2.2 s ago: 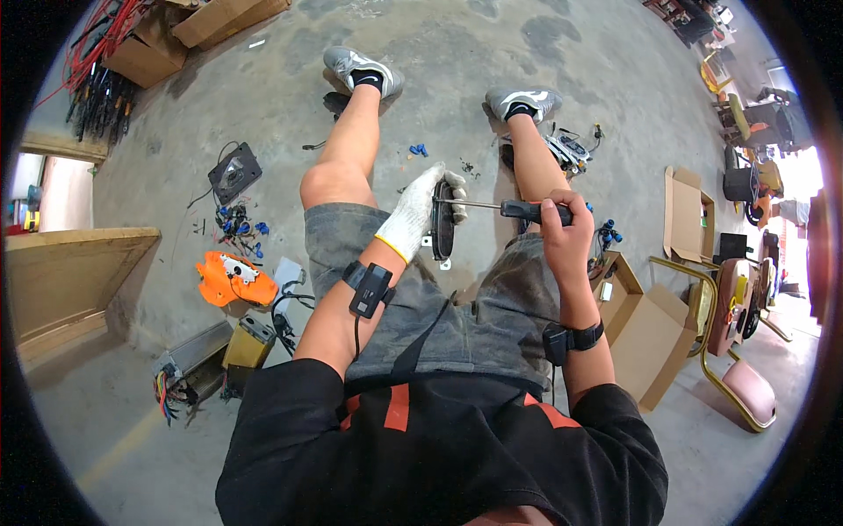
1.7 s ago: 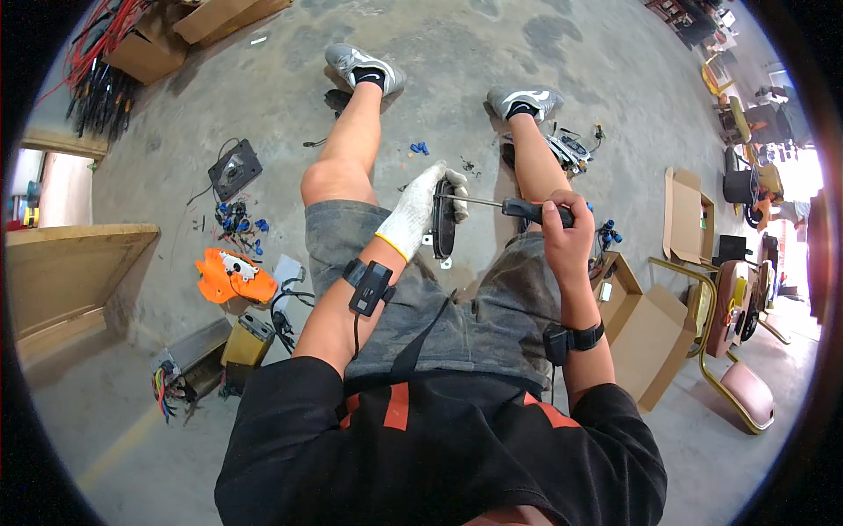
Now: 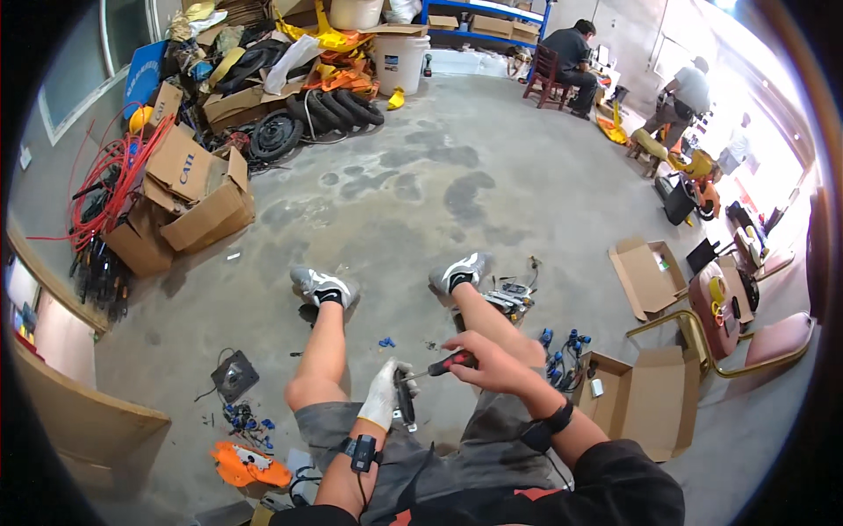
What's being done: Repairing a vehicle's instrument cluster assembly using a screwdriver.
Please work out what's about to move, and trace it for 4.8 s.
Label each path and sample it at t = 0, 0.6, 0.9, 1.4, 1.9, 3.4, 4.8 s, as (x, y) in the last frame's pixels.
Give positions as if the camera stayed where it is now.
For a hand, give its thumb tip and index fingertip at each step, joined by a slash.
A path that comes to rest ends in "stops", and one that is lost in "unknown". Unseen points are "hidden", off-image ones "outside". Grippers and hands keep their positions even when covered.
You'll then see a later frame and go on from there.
black oval instrument cluster: (404, 400) (406, 400) (403, 395) (396, 398) (400, 409) (401, 417) (412, 403)
black and red screwdriver: (440, 368) (458, 353) hidden hidden hidden (415, 400) hidden
left hand: (390, 359)/(406, 368) (397, 356)/(410, 368) (384, 351)/(404, 364) (372, 353)/(394, 364) (383, 356)/(404, 370) (398, 363)/(415, 382) (409, 365)/(419, 369)
right hand: (457, 360)/(457, 343) (476, 331)/(482, 325) (441, 339)/(444, 322) (403, 390)/(399, 379) (407, 389)/(407, 383) (415, 396)/(413, 389) (420, 384)/(419, 382)

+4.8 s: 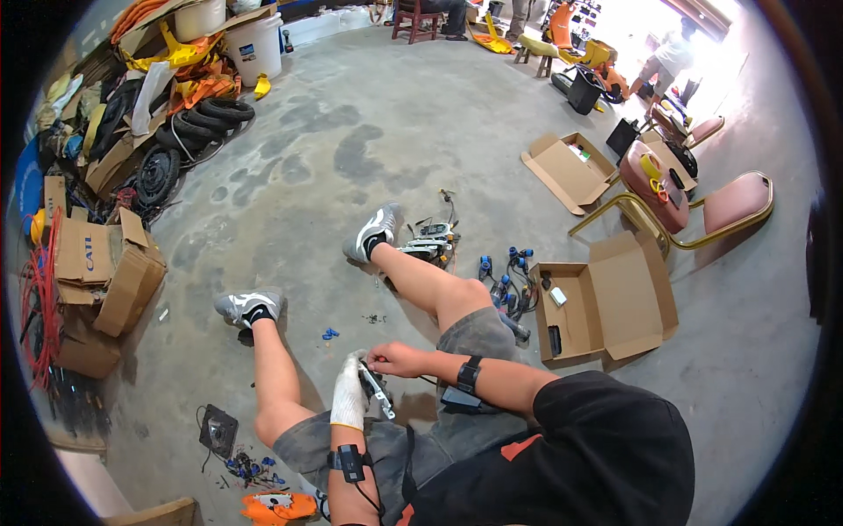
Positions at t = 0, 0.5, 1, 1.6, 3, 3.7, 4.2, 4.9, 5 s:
black oval instrument cluster: (375, 389) (373, 393) (367, 396) (361, 396) hidden (372, 398) (378, 397) (363, 375) (363, 375)
black and red screwdriver: hidden hidden hidden (398, 394) (405, 392) (380, 367) (387, 344) (400, 300) (404, 302)
left hand: (353, 354)/(366, 353) (353, 358)/(363, 357) (350, 358)/(363, 362) (336, 357)/(343, 354) (355, 349)/(355, 346) (344, 350)/(348, 349) (346, 353)/(357, 359) (329, 348)/(352, 340) (329, 348)/(352, 340)
right hand: (372, 370)/(371, 367) (372, 372)/(370, 367) (367, 374)/(368, 372) (355, 373)/(359, 379) (370, 372)/(371, 377) (367, 376)/(370, 373) (370, 379)/(368, 373) (422, 278)/(422, 265) (430, 273)/(430, 266)

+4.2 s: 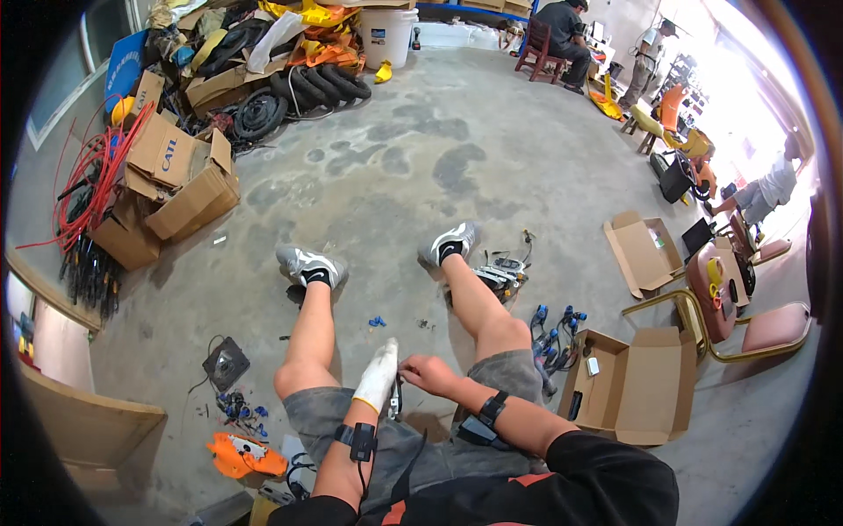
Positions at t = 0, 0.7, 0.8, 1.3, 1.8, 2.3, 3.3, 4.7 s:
black oval instrument cluster: (396, 394) (396, 368) (396, 368) (398, 371) (398, 372) (394, 373) (399, 375) (400, 375)
black and red screwdriver: (431, 347) (461, 310) (465, 313) (442, 339) stops
left hand: (384, 344)/(390, 353) (374, 332)/(399, 332) (373, 332)/(399, 333) (381, 330)/(401, 335) (381, 331)/(401, 334) (375, 331)/(395, 336) (383, 333)/(402, 338) (388, 332)/(408, 338)
right hand: (399, 375)/(399, 369) (490, 297)/(492, 285) (499, 295)/(500, 289) (476, 315)/(475, 315) (477, 317)/(476, 317) (470, 325)/(471, 318) (473, 328)/(467, 306) (465, 329)/(465, 306)

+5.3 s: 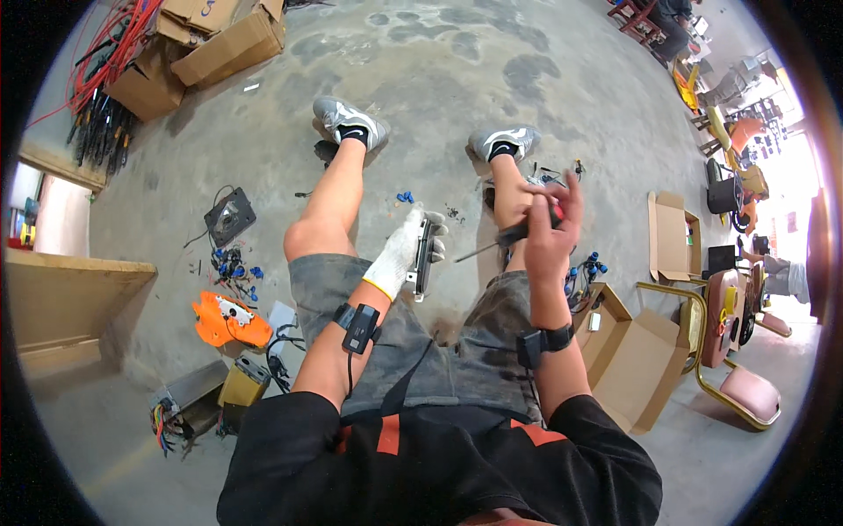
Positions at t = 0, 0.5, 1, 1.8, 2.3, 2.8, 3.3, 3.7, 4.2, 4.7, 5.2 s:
black oval instrument cluster: (423, 258) (419, 263) (407, 272) (418, 274) (423, 272) (421, 248) (408, 236) (443, 254) (442, 266) (427, 262) (469, 273)
black and red screwdriver: (507, 237) (476, 272) (453, 297) (450, 267) (451, 266) (469, 273) hidden hidden hidden (483, 299) (540, 295)
left hand: (415, 204)/(439, 219) (409, 203)/(434, 220) (405, 209)/(425, 231) (397, 227)/(417, 235) (403, 224)/(423, 233) (405, 197)/(430, 211) (390, 193)/(397, 200) (429, 200)/(449, 202) (437, 220)/(458, 227) (429, 208)/(443, 217) (441, 185)/(485, 201)
right hand: (532, 198)/(536, 185) (425, 245)/(426, 238) (420, 247)/(423, 244) (451, 235)/(450, 237) (462, 235)/(461, 236) (474, 210)/(463, 225) (403, 261)/(418, 250) (431, 268)/(449, 268) (435, 260)/(450, 269) (423, 260)/(427, 254) (513, 213)/(506, 239)

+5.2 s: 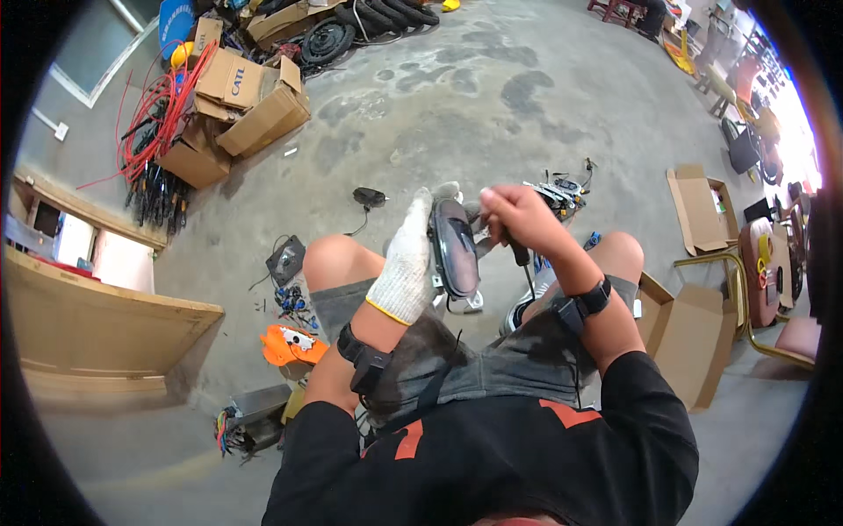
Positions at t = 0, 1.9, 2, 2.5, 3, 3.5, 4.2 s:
black oval instrument cluster: (456, 250) (444, 118) (450, 119) (460, 122) (456, 126) (437, 135) (439, 127)
black and red screwdriver: (522, 259) (515, 101) (520, 100) (524, 105) (513, 104) (501, 117) (503, 121)
left hand: (418, 189)/(457, 195) (424, 79)/(450, 95) (432, 78)/(462, 99) (445, 79)/(476, 105) (443, 81)/(465, 104) (425, 83)/(435, 107) (427, 86)/(446, 113)
right hand: (478, 197)/(484, 221) (551, 70)/(547, 76) (557, 68)/(553, 71) (567, 69)/(563, 71) (552, 73)/(554, 77) (539, 83)/(535, 110) (532, 104)/(532, 101)

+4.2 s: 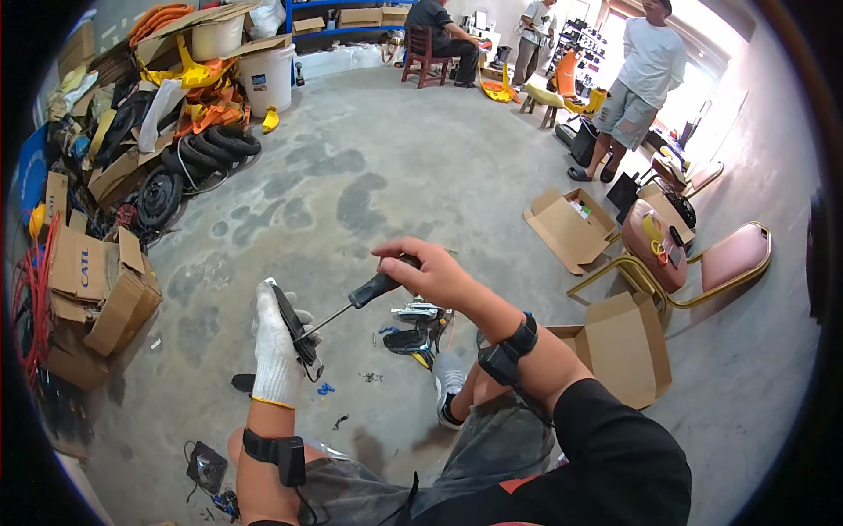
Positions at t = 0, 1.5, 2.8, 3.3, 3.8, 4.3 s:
right hand: (387, 268)/(383, 258) (386, 260)/(380, 251) (387, 260)/(379, 242) (388, 263)/(383, 253) (395, 274)/(380, 247) (391, 251)/(379, 240)

